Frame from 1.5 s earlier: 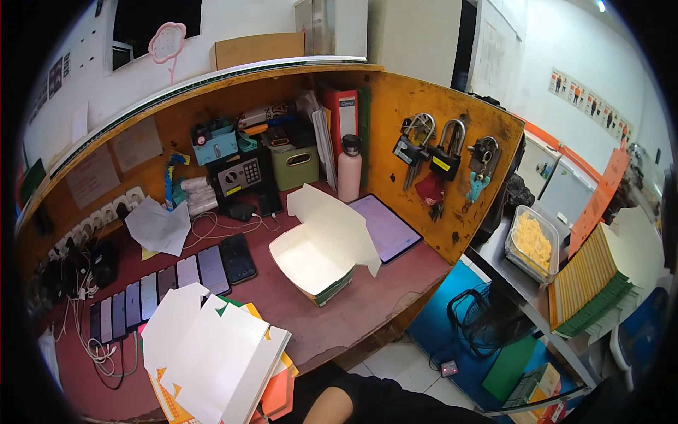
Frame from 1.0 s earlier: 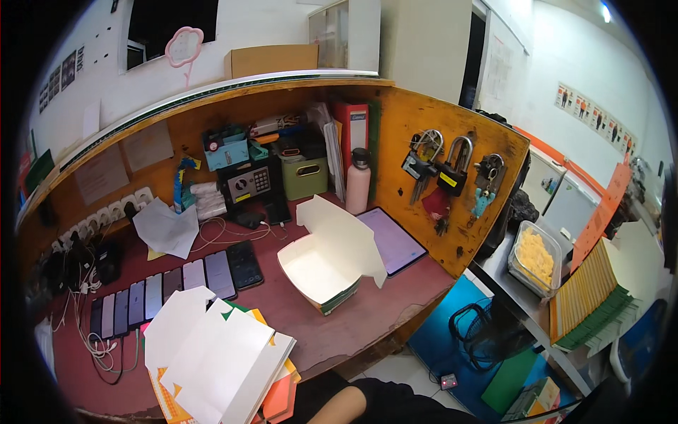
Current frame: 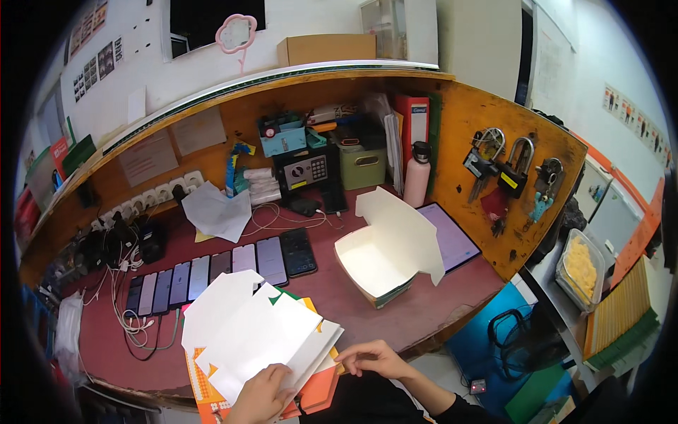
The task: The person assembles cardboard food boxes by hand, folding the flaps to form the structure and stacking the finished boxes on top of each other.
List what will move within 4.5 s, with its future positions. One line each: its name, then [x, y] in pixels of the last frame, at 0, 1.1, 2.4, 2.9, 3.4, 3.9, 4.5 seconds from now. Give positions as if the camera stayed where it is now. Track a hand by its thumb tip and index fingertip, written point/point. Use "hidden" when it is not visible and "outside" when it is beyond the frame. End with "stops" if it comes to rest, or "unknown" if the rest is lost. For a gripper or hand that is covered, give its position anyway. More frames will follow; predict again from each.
printed cardboard food box: [270, 341] [262, 345] [173, 273] [186, 231] [208, 227] [172, 221] [272, 200]
left hand: [293, 390]/[290, 373] [286, 379]/[279, 368] [180, 263]/[178, 252] [193, 244]/[191, 218] [207, 224]/[208, 207] [215, 240]/[209, 214] [272, 295]/[275, 254]
right hand: [354, 364]/[336, 357] [348, 326]/[333, 316] [216, 341]/[201, 328] [244, 320]/[230, 257] [233, 260]/[227, 212] [251, 241]/[244, 189] [342, 197]/[339, 166]

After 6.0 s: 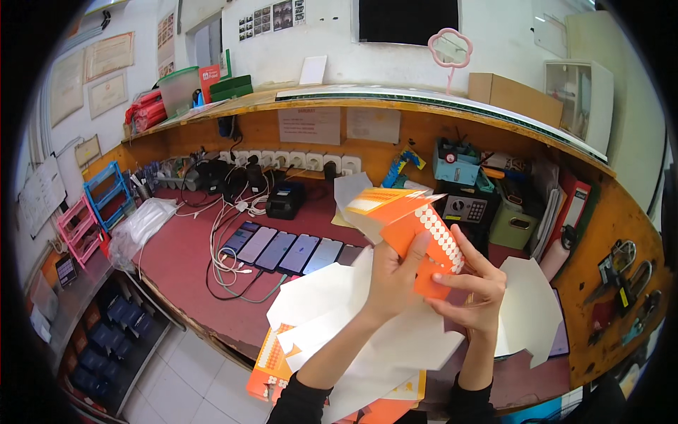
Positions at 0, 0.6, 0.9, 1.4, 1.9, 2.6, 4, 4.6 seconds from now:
printed cardboard food box: [413, 242] [423, 197] [412, 205] [496, 283] [524, 277] [523, 304] [511, 308] [514, 302]
printed cardboard food box: [381, 355] [381, 355] [381, 355] [381, 355] [381, 355] [381, 355] [381, 355] [364, 350]
left hand: [423, 233]/[431, 228] [411, 262]/[417, 224] [426, 248]/[395, 201] [419, 279]/[467, 245] [508, 327]/[532, 295] [514, 353]/[532, 330] [468, 295]/[468, 273] [405, 367]/[390, 349]
right hand: [429, 299]/[434, 276] [447, 261]/[471, 232] [420, 267]/[465, 238] [519, 264]/[551, 207] [502, 355]/[517, 333] [501, 368]/[503, 361] [478, 362]/[488, 357] [442, 353]/[446, 341]

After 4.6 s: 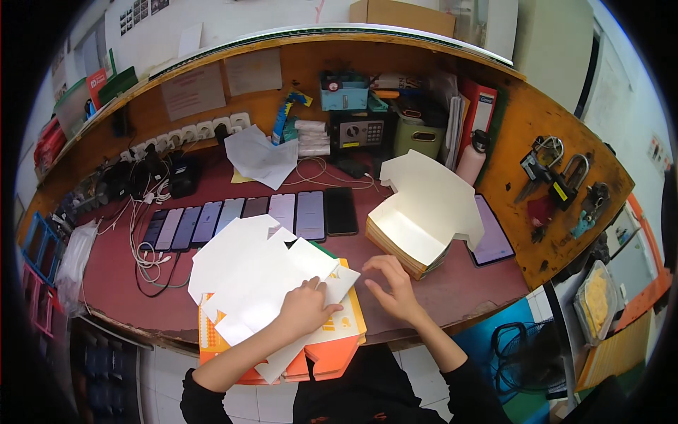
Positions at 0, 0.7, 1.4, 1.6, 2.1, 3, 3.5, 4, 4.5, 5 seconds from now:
printed cardboard food box: [278, 297] [273, 300] [266, 266] [268, 176] [169, 127] [222, 128] [190, 137] [323, 170] [264, 167] [252, 167]
left hand: [339, 304]/[318, 290] [342, 307]/[326, 279] [320, 289]/[317, 269] [288, 227]/[280, 177] [257, 180]/[263, 150] [214, 171]/[247, 144] [257, 175]/[246, 147] [313, 258]/[335, 216] [301, 161]/[303, 145] [273, 149]/[285, 145]
right hand: [369, 281]/[368, 267] [351, 281]/[350, 264] [312, 257]/[305, 259] [329, 213]/[317, 186] [344, 304]/[341, 212] [325, 183]/[311, 138] [285, 213]/[299, 143] [388, 176]/[388, 167] [324, 166]/[331, 155] [305, 210]/[304, 179]

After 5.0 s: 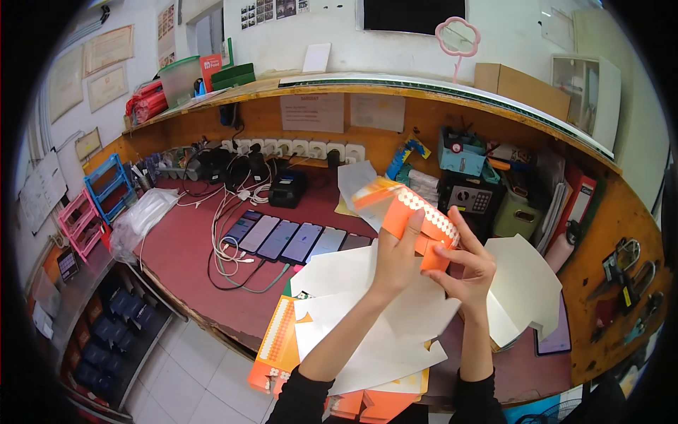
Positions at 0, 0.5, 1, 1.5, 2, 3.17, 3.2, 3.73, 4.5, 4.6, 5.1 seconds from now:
printed cardboard food box: [413, 233] [423, 240] [435, 188] [428, 209] [532, 286] [523, 287] [525, 288] [521, 296] [530, 298] [535, 295] [535, 295]
printed cardboard food box: [376, 344] [376, 344] [376, 344] [376, 344] [376, 344] [376, 344] [376, 344] [376, 344] [381, 334] [372, 323] [447, 258]
left hand: [415, 209]/[423, 206] [427, 216]/[434, 214] [438, 252]/[442, 225] [456, 247]/[427, 186] [457, 308]/[471, 304] [521, 327]/[532, 301] [520, 328]/[531, 302] [496, 272]/[490, 268] [408, 365]/[416, 338] [397, 355]/[402, 344] [415, 317]/[428, 304]
right hand: [424, 273]/[434, 245] [434, 268]/[447, 234] [448, 248]/[479, 221] [430, 267]/[477, 227] [584, 239]/[561, 232] [517, 344]/[514, 334] [519, 342]/[516, 333] [525, 339]/[524, 327] [485, 351]/[496, 341] [465, 357]/[476, 341] [411, 329]/[432, 265]

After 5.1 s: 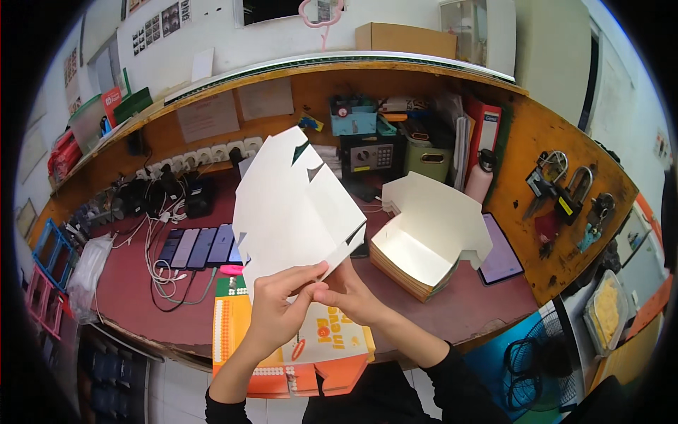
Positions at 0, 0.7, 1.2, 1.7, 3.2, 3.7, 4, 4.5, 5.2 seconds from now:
printed cardboard food box: [299, 212] [256, 291] [255, 289] [273, 291] [232, 169] [247, 165] [259, 189] [345, 224] [272, 205]
flat cardboard box blank: [344, 246] [213, 240] [212, 236] [212, 294] stops
left hand: [315, 279]/[324, 264] [326, 295]/[313, 260] [308, 279]/[304, 250] [281, 259]/[246, 232] [284, 198]/[297, 175] [309, 196]/[303, 171] [284, 206]/[284, 168] [369, 220]/[379, 210] [292, 171]/[307, 166]
right hand: [313, 291]/[324, 227] [343, 262]/[301, 263] [346, 265]/[309, 267] [331, 279]/[348, 228] [330, 233]/[327, 187] [316, 228]/[342, 180] [374, 186]/[372, 160] [392, 207]/[398, 201] [336, 247]/[330, 217]

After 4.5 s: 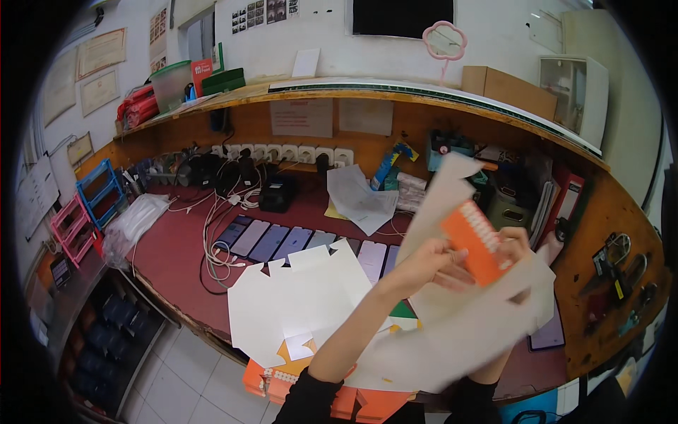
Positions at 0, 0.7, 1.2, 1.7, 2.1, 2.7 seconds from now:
printed cardboard food box: [471, 276] [417, 244] [429, 197] [450, 204] [503, 240] [509, 277]
left hand: [467, 268]/[474, 260] [416, 204]/[426, 202] [372, 205]/[427, 195] [455, 264]/[466, 230] [463, 307]/[477, 287] [514, 320]/[524, 304]
right hand: [490, 261]/[495, 256] [433, 287]/[438, 258] [449, 245]/[483, 212] [460, 272]/[510, 237] [568, 260]/[560, 247] [503, 341]/[504, 336]

